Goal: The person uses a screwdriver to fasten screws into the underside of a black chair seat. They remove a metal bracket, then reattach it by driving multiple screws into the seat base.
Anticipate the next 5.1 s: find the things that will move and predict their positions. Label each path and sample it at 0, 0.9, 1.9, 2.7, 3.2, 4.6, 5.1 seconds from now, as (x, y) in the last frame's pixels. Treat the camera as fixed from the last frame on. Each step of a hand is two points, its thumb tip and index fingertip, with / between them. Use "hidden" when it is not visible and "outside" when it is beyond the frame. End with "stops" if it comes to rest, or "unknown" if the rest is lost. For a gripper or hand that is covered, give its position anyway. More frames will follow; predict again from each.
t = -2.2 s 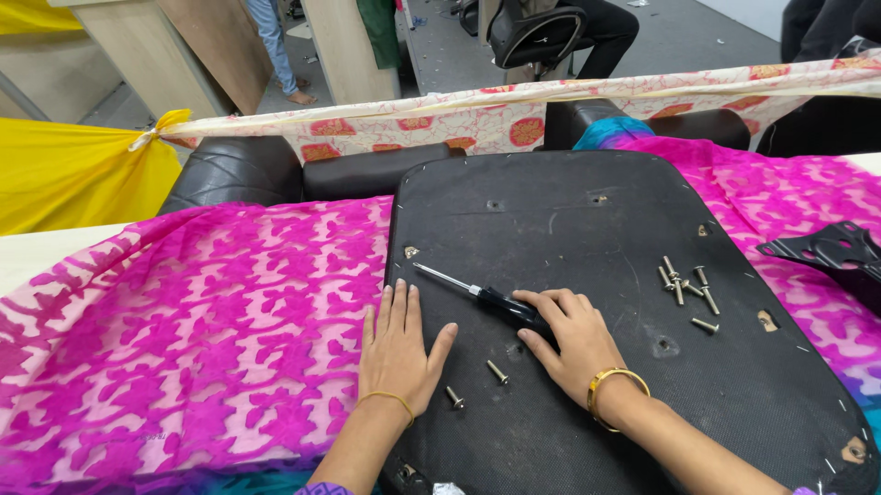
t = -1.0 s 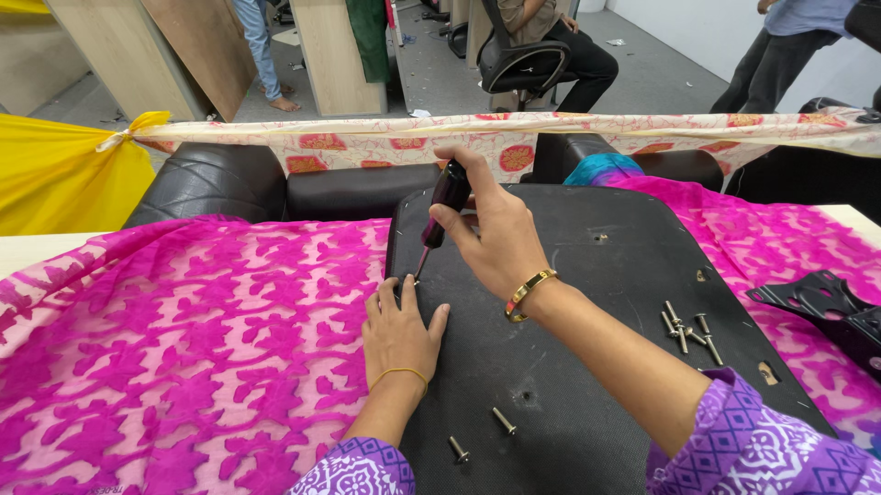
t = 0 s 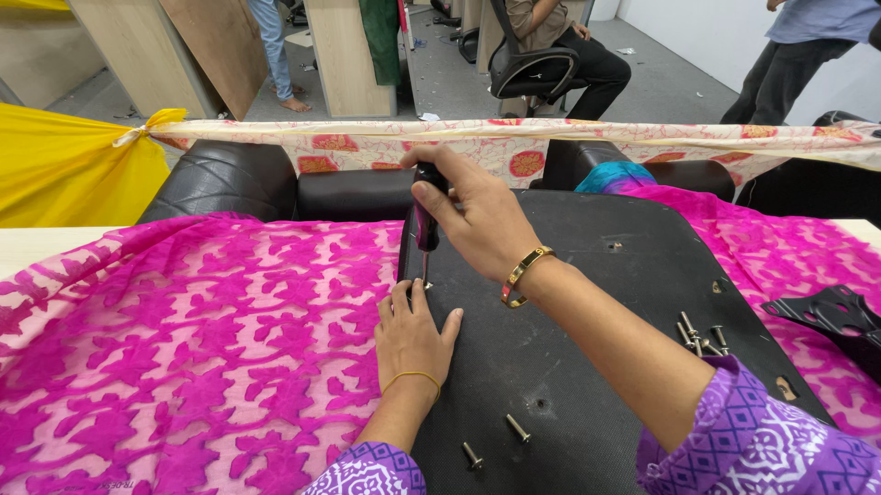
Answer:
black-handled screwdriver: (428, 223) (438, 209) (441, 216) (441, 232) (434, 234) (441, 229) (449, 227)
right hand: (419, 191)/(414, 166) (422, 171)/(432, 150) (438, 176)/(438, 154) (439, 196)/(444, 179) (432, 197)/(433, 186) (460, 200)/(445, 185) (462, 202)/(464, 179)

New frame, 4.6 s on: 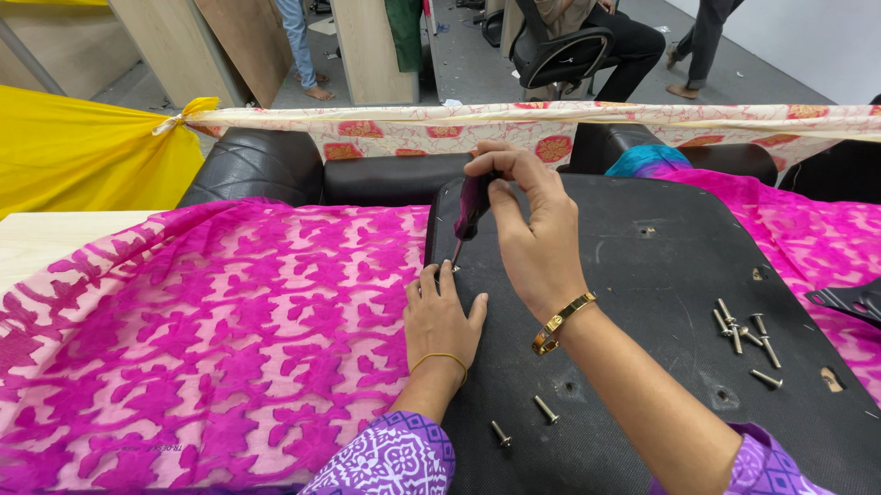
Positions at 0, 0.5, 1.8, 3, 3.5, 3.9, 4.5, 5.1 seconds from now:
left hand: (484, 296)/(442, 263) (484, 297)/(442, 266) (485, 297)/(443, 264) (468, 272)/(428, 220) (482, 216)/(472, 170) (486, 218)/(475, 161) (512, 208)/(458, 184) (490, 224)/(483, 197)
right hand: (489, 185)/(474, 170) (490, 187)/(492, 163) (465, 195)/(470, 177) (474, 198)/(479, 179) (484, 211)/(491, 167) (491, 207)/(494, 186) (479, 242)/(488, 197) (466, 252)/(482, 199)

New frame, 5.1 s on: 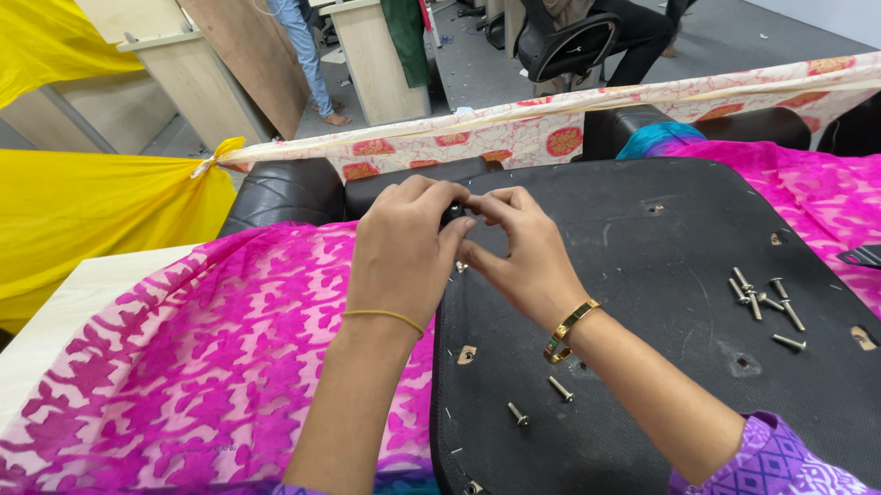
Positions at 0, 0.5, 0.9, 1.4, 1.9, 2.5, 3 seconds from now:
left hand: (470, 223)/(461, 198) (457, 230)/(465, 182) (488, 241)/(456, 196) (471, 228)/(440, 200) (465, 222)/(430, 196) (481, 228)/(437, 209) (461, 229)/(454, 188)
right hand: (455, 251)/(465, 199) (449, 244)/(461, 194) (453, 249)/(464, 203) (450, 248)/(464, 203) (450, 252)/(454, 192) (454, 248)/(475, 200) (464, 232)/(465, 187)

